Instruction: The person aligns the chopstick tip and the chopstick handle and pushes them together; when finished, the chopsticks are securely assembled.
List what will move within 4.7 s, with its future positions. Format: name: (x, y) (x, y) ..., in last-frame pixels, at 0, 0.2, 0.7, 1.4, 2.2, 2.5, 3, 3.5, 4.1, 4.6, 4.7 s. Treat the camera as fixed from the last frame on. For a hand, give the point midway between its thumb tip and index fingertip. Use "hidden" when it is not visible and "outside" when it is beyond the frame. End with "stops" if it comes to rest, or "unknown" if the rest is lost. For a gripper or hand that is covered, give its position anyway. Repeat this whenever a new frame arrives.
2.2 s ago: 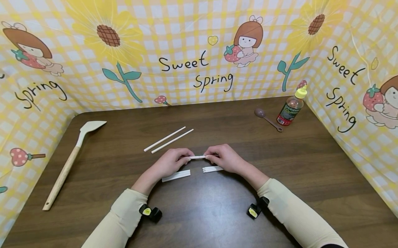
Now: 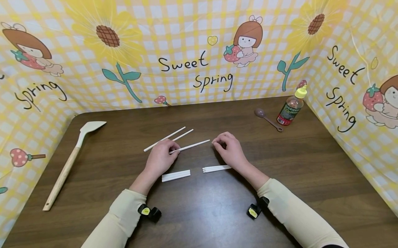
white chopstick handle: (181, 149) (176, 146) (167, 143) (161, 144) stops
white chopstick tip: (200, 143) (193, 137) (183, 133) stops
white chopstick handle: (176, 173) (176, 173) (176, 173) (176, 173) (176, 172) (177, 167) (180, 165) (181, 157) (179, 152) (182, 155) (183, 155)
white chopstick tip: (215, 167) (215, 167) (215, 167) (215, 167) (212, 166) (211, 161) (212, 161) (213, 153) stops
left hand: (173, 150) (168, 148) (159, 145) (179, 160) (177, 166) (176, 162) (175, 165) (176, 157) (178, 152) (179, 155) (180, 155)
right hand: (207, 143) (206, 144) (206, 144) (204, 158) (205, 163) (205, 160) (206, 161) (207, 153) (204, 152) stops

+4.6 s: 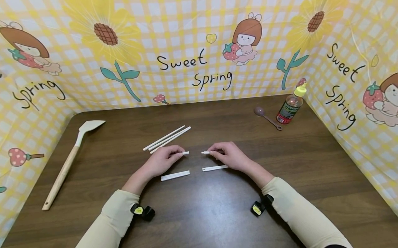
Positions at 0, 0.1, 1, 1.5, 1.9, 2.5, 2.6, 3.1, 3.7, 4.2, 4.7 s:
white chopstick handle: (182, 154) (182, 154) (189, 156) stops
white chopstick tip: (210, 152) (210, 152) (207, 154) (205, 154) (205, 155) stops
left hand: (178, 154) (179, 154) (186, 156) stops

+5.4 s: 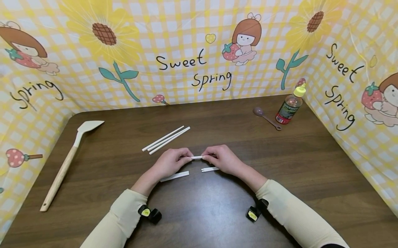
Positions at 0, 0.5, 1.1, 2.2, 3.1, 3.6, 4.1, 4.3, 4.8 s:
white chopstick handle: (190, 158) (186, 158) (186, 154) (170, 144) (164, 145) stops
white chopstick tip: (203, 157) (205, 156) (206, 150) (186, 134) stops
white chopstick handle: (175, 175) (175, 175) (175, 175) (175, 175) (175, 175) (175, 175) (176, 170) (176, 169) (181, 165)
white chopstick tip: (213, 168) (213, 168) (213, 168) (213, 168) (213, 168) (212, 167) (209, 163) stops
left hand: (187, 159) (183, 158) (182, 155) (162, 145) (181, 159) (180, 165) (179, 164) stops
right hand: (196, 158) (195, 157) (197, 149) (203, 145) (201, 156) (201, 163) stops

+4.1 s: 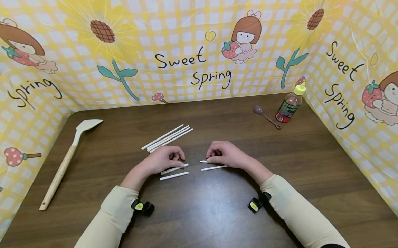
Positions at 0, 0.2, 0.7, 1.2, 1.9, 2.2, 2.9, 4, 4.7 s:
white chopstick handle: (175, 169) (175, 168) (180, 163) (183, 155) (180, 151) (182, 151) (183, 153) (186, 155) (188, 156)
white chopstick tip: (209, 162) (209, 160) (209, 159) (210, 149) (209, 148) (208, 149) (208, 151) (207, 153) (205, 155)
left hand: (178, 163) (178, 163) (177, 162) (180, 155) (179, 151) (180, 150) (180, 154) (182, 156) (183, 157)
right hand: (201, 160) (201, 161) (202, 159) (202, 149) (201, 149) (200, 150) (199, 152) (199, 154) (197, 156)

